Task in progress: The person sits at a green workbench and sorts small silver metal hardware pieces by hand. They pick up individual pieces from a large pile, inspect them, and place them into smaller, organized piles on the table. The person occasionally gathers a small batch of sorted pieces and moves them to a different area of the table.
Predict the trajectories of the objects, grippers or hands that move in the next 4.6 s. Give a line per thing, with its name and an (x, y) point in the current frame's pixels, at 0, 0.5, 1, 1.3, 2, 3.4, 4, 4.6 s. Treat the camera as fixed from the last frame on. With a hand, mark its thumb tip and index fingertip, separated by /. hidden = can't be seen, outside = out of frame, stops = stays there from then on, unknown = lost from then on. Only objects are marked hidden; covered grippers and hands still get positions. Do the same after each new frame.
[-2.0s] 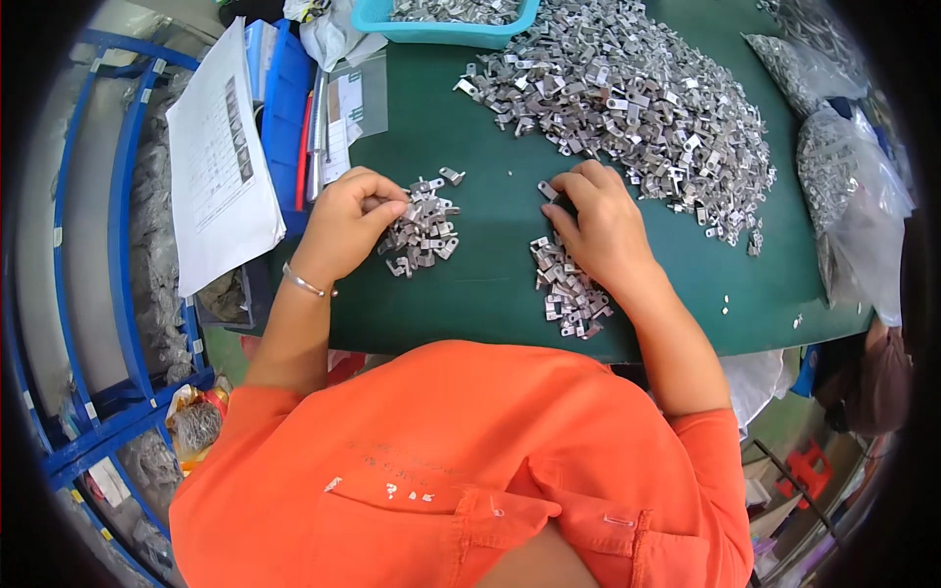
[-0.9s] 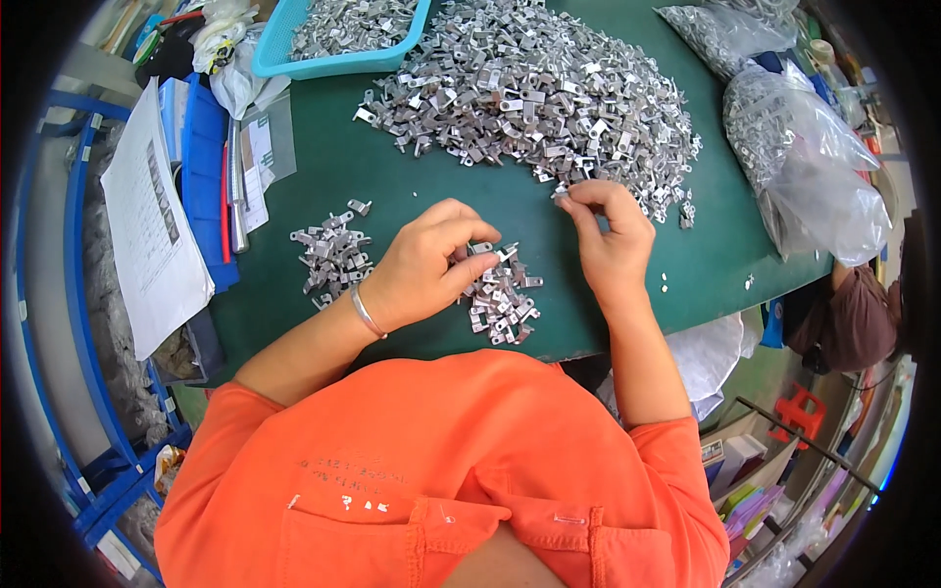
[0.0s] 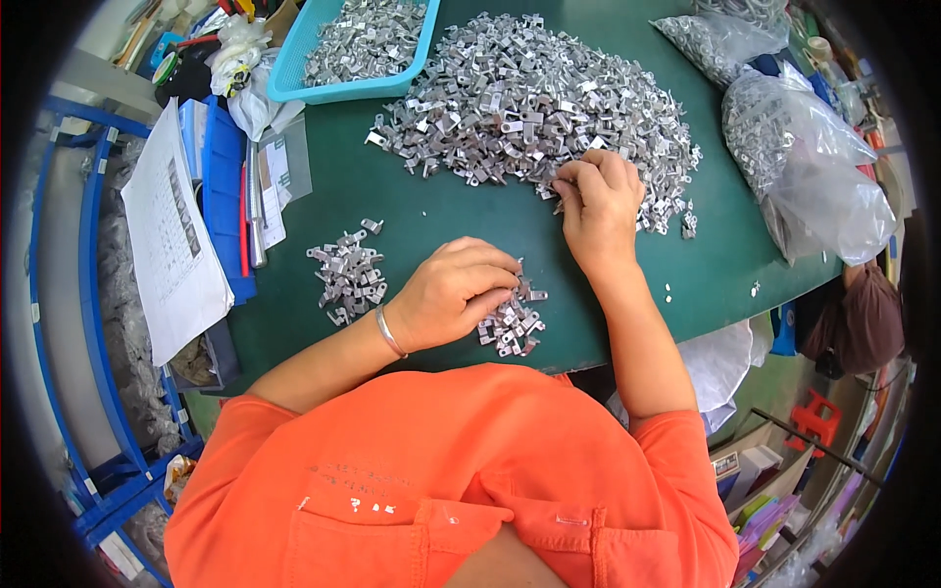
small silver metal bracket: (556, 181) (528, 269) hidden hidden hidden hidden hidden hidden
small silver metal bracket: hidden hidden (550, 212) (537, 264) (400, 216) hidden hidden hidden
small silver metal bracket: hidden hidden hidden hidden (562, 210) (353, 233) hidden hidden
small silver metal bracket: hidden hidden hidden hidden hidden (592, 181) (549, 230) (478, 246)
left hand: (504, 291)/(509, 282) (514, 274)/(516, 259) (505, 277)/(511, 257) (515, 269)/(524, 255) (385, 228)/(389, 219) (357, 233)/(356, 224) (512, 263)/(513, 221) (454, 251)/(455, 245)
right hand: (565, 180)/(567, 171) (539, 273)/(539, 270) (557, 215)/(560, 206) (542, 270)/(548, 260) (564, 227)/(569, 212) (595, 192)/(590, 176) (548, 234)/(566, 218) (546, 230)/(546, 222)

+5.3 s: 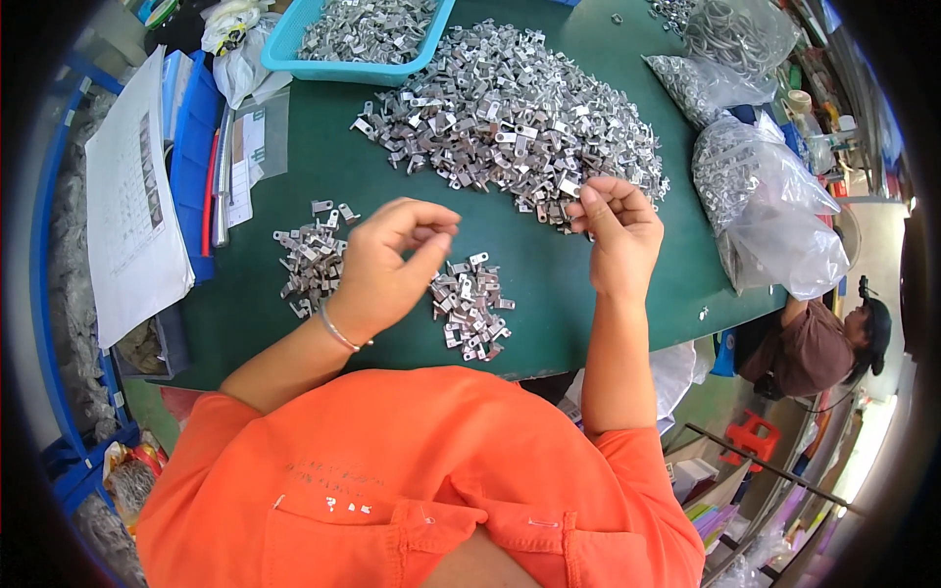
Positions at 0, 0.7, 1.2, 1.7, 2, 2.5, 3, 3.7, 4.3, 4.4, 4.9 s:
small silver metal bracket: (570, 188) (483, 259) hidden hidden hidden hidden hidden hidden hidden hidden hidden
small silver metal bracket: hidden (520, 152) (477, 255) hidden hidden hidden hidden hidden hidden hidden hidden
small silver metal bracket: hidden hidden hidden (542, 142) (476, 253) hidden hidden hidden hidden hidden hidden
small silver metal bracket: hidden hidden hidden hidden hidden (524, 136) (482, 257) hidden hidden hidden hidden
small silver metal bracket: hidden hidden hidden hidden hidden hidden hidden (483, 231) (481, 253) hidden hidden
left hand: (439, 239)/(449, 218) (469, 273)/(479, 266) (473, 269)/(478, 254) (465, 260)/(472, 240) (465, 263)/(473, 240) (477, 281)/(482, 271) (472, 274)/(480, 265) (457, 243)/(467, 225) (473, 271)/(482, 261) (472, 268)/(481, 257) (465, 262)/(475, 253)
right hand: (584, 192)/(586, 183) (526, 155)/(537, 152) (501, 249)/(499, 246) (538, 159)/(548, 144) (497, 267)/(483, 259) (534, 151)/(535, 138) (504, 229)/(498, 216) (503, 218)/(487, 226) (500, 239)/(494, 233) (504, 173)/(490, 162) (490, 139)/(475, 119)

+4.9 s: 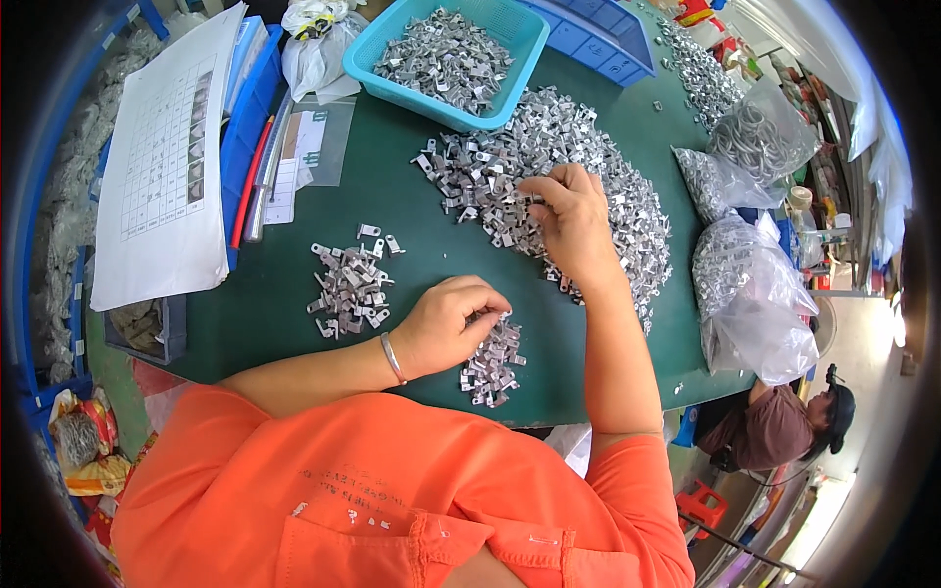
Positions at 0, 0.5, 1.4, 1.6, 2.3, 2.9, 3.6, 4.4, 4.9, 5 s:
small silver metal bracket: (529, 200) (556, 217) hidden hidden hidden hidden hidden hidden hidden hidden
small silver metal bracket: hidden hidden hidden (510, 188) (512, 304) (515, 312) stops
small silver metal bracket: hidden hidden hidden hidden hidden hidden hidden (569, 280) (554, 316) (542, 330)
left hand: (491, 314)/(503, 308) (490, 308)/(498, 302) (492, 305)/(501, 301) (491, 303)/(501, 287) (494, 314)/(499, 286) (476, 306)/(491, 292) (479, 314)/(495, 296) (493, 352)/(501, 349) (493, 334)/(506, 323) (495, 338)/(512, 316)
right hand: (536, 205)/(529, 184) (555, 226)/(573, 194) (508, 193)/(517, 176) (512, 200)/(521, 177) (529, 304)/(530, 279) (523, 351)/(524, 341) (567, 312)/(572, 294) (570, 291)/(583, 283) (560, 326)/(567, 325) (550, 336)/(561, 335)

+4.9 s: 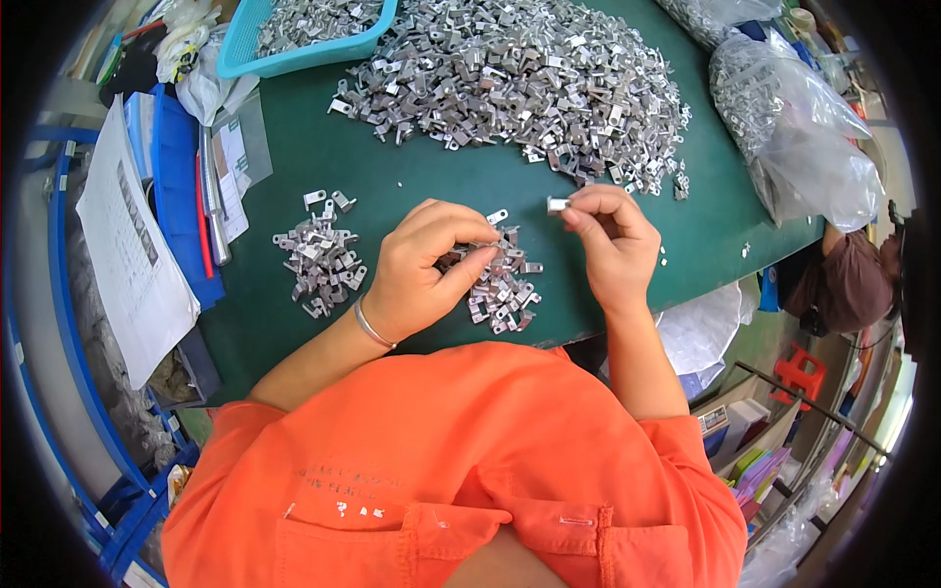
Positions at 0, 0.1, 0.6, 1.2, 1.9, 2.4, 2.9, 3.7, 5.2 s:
small silver metal bracket: (557, 204) (544, 226) (499, 242) hidden hidden hidden hidden hidden hidden
small silver metal bracket: hidden hidden hidden hidden (585, 182) (559, 216) (449, 197) (276, 238) (276, 238)
left hand: (485, 251)/(491, 234) (490, 253)/(495, 223) (485, 251)/(491, 241) (487, 252)/(493, 236) (475, 235)/(481, 228) (477, 233)/(481, 217) (419, 199)/(419, 190) (259, 222)/(262, 204) (481, 245)/(485, 226)
right hand: (569, 213)/(576, 209) (557, 230)/(568, 225) (568, 210)/(569, 204) (597, 202)/(590, 192) (588, 191)/(595, 182) (575, 225)/(562, 215) (568, 181)/(569, 170) (578, 220)/(565, 212) (499, 259)/(503, 247)

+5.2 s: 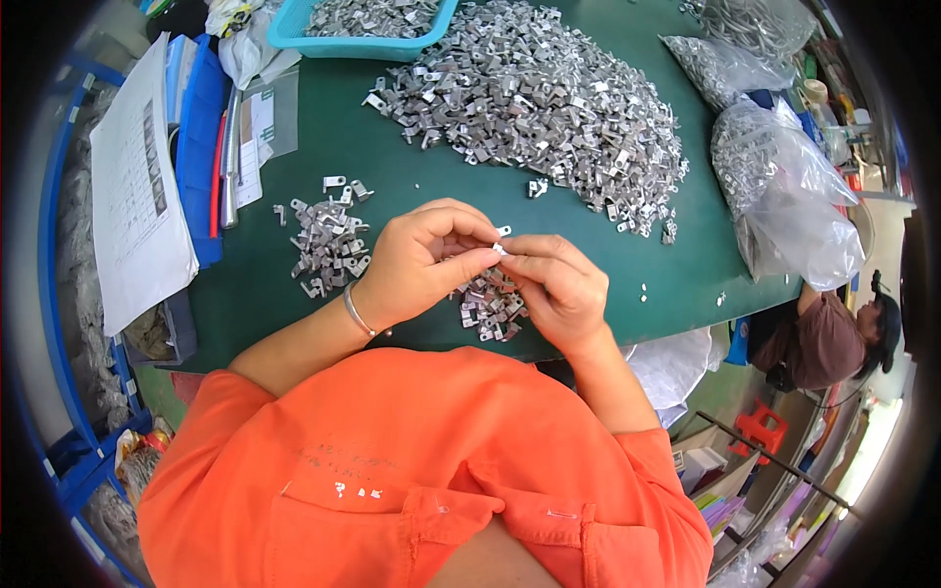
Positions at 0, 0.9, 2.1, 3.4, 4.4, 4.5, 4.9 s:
small silver metal bracket: hidden hidden (497, 172) (464, 214) hidden hidden hidden
small silver metal bracket: hidden hidden hidden hidden hidden (522, 93) (451, 186)
left hand: (486, 254)/(492, 237) (476, 251)/(483, 231) (477, 265)/(484, 253) (446, 222)/(450, 211) (352, 172)/(359, 163) (333, 177)/(339, 171) (430, 216)/(425, 171)
right hand: (499, 270)/(506, 259) (522, 250)/(530, 247) (502, 182)/(501, 173) (520, 190)/(517, 177) (529, 142)/(524, 124) (525, 108)/(524, 93) (460, 186)/(462, 162)

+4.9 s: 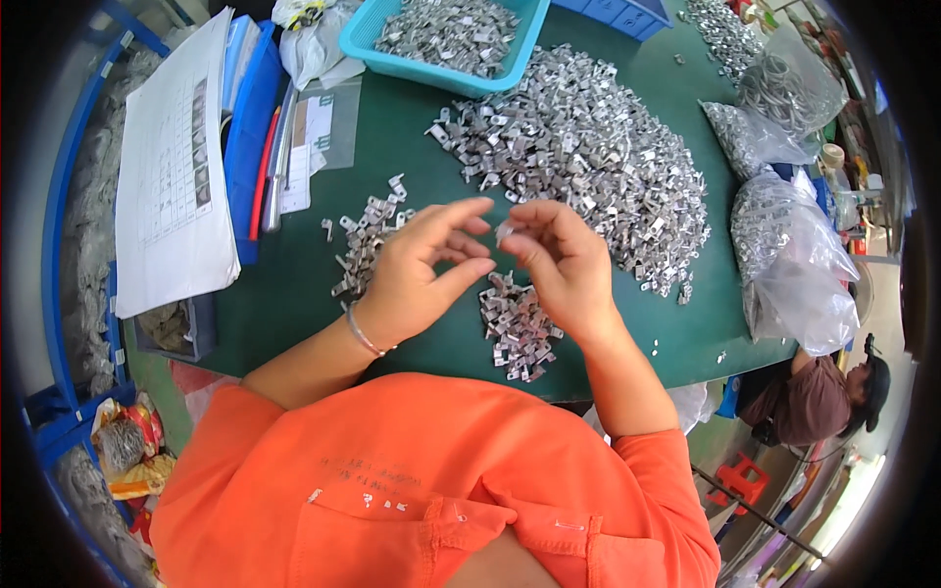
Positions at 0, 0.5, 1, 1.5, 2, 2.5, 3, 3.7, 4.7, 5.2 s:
small silver metal bracket: (504, 232) (501, 266) hidden hidden hidden hidden hidden hidden hidden hidden
small silver metal bracket: hidden hidden (562, 193) (489, 254) hidden hidden hidden hidden hidden hidden
small silver metal bracket: hidden hidden hidden hidden (534, 218) (508, 277) (505, 259) hidden hidden hidden
small silver metal bracket: hidden hidden hidden hidden hidden hidden hidden hidden (535, 253) (516, 293)
left hand: (481, 258)/(483, 215) (491, 278)/(500, 253) (394, 204)/(402, 197) (470, 248)/(477, 240) (443, 225)/(447, 200) (496, 286)/(498, 262) (485, 258)/(490, 253) (509, 316)/(512, 302) (481, 252)/(486, 233) (502, 298)/(505, 289)
right hand: (513, 234)/(518, 211) (522, 265)/(518, 259) (569, 192)/(575, 188) (519, 262)/(517, 256) (543, 227)/(547, 223) (521, 285)/(530, 279) (537, 214)/(544, 204) (556, 279)/(587, 252) (557, 244)/(545, 253) (557, 233)/(550, 217)

